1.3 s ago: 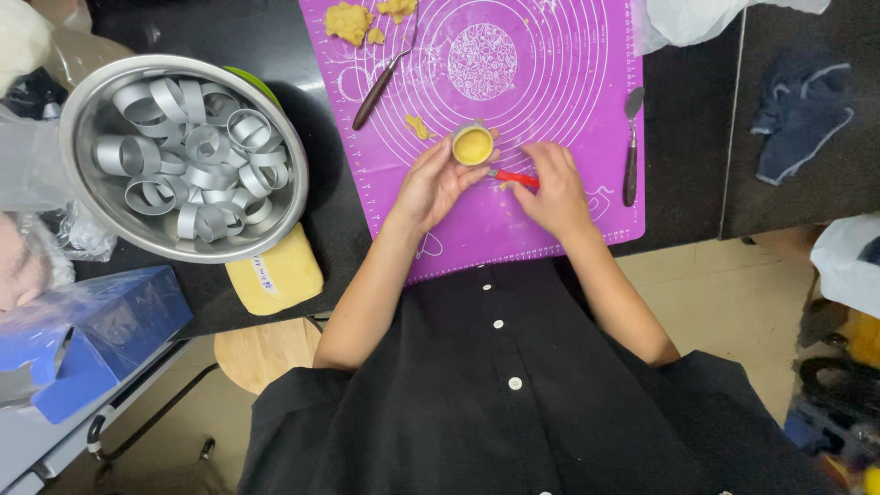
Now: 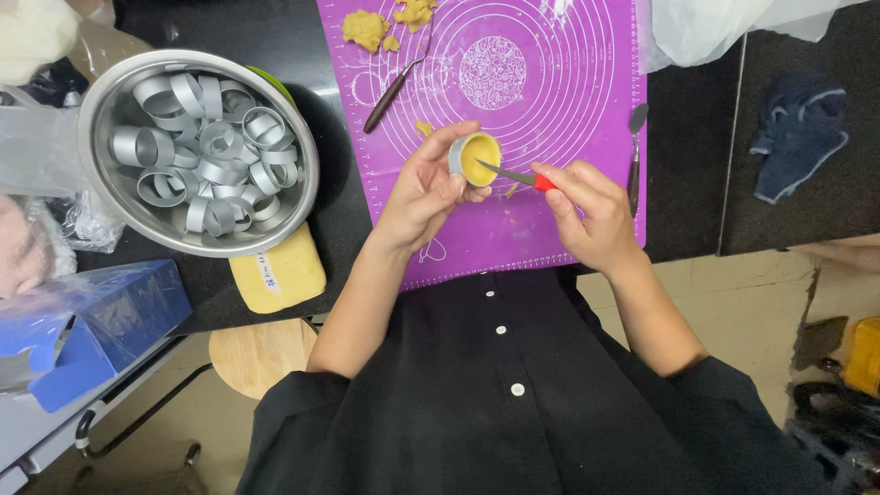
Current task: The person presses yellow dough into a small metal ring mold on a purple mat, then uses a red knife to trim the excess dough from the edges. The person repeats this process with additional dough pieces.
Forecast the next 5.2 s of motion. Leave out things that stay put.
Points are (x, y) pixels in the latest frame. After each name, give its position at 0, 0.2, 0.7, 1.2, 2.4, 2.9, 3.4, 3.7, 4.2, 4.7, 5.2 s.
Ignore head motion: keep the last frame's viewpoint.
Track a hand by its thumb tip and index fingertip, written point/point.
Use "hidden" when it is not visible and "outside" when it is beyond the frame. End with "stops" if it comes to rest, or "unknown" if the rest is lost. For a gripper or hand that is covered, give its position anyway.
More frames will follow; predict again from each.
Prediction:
metal ring mold lined with yellow dough: (476, 159) (474, 163) (473, 165) (467, 173) (460, 149) outside outside outside outside hidden hidden
red-handled knife: (531, 180) (533, 185) (530, 187) (523, 190) (514, 168) stops
empty metal ring mold: (264, 128) (264, 128) (264, 128) (264, 128) (264, 128) (264, 128) (264, 128) (264, 119) (456, 196) stops
piece of yellow dough: (414, 14) (414, 14) (414, 14) (414, 14) (414, 14) (414, 14) (414, 14) (414, 14) outside (463, 118) (468, 178)
left hand: (455, 172)/(475, 125) (451, 170)/(480, 133) (460, 183)/(477, 137) (444, 172)/(471, 145) (428, 137)/(463, 136) (433, 140)/(447, 127) (297, 156)/(272, 140) (299, 131)/(251, 99) (470, 193)/(457, 157) (459, 113)/(459, 96) (431, 124)/(481, 109)
right hand: (548, 187)/(541, 162) (550, 192)/(542, 167) (546, 194)/(537, 171) (539, 196)/(528, 173) (503, 174)/(514, 119) outside outside (443, 15)/outside outside (464, 130)/(458, 99) (481, 165)/(471, 141)

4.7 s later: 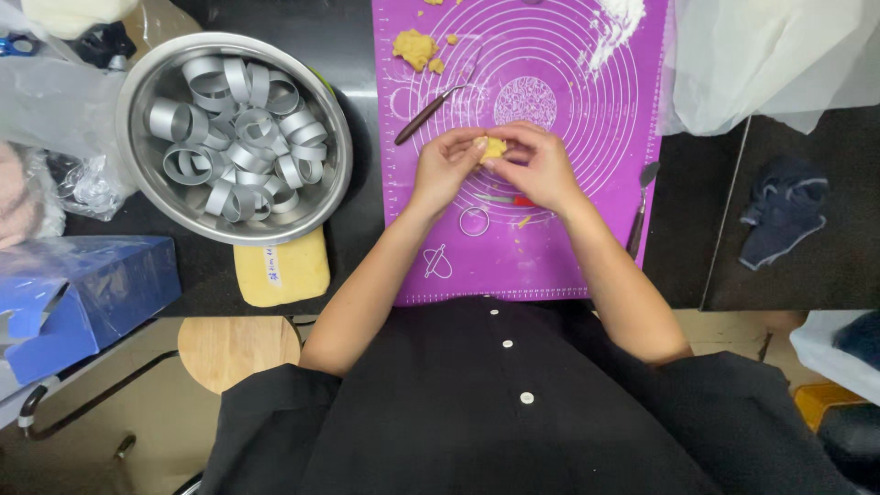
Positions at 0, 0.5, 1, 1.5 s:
piece of yellow dough: (492, 147) (487, 204) (492, 247) (498, 300)
left hand: (486, 141)/(487, 125) (459, 147)/(505, 141) (474, 207)/(521, 179) (468, 230)/(518, 193)
right hand: (490, 158)/(489, 129) (500, 194)/(494, 169) (507, 281)/(509, 213) (507, 298)/(516, 233)

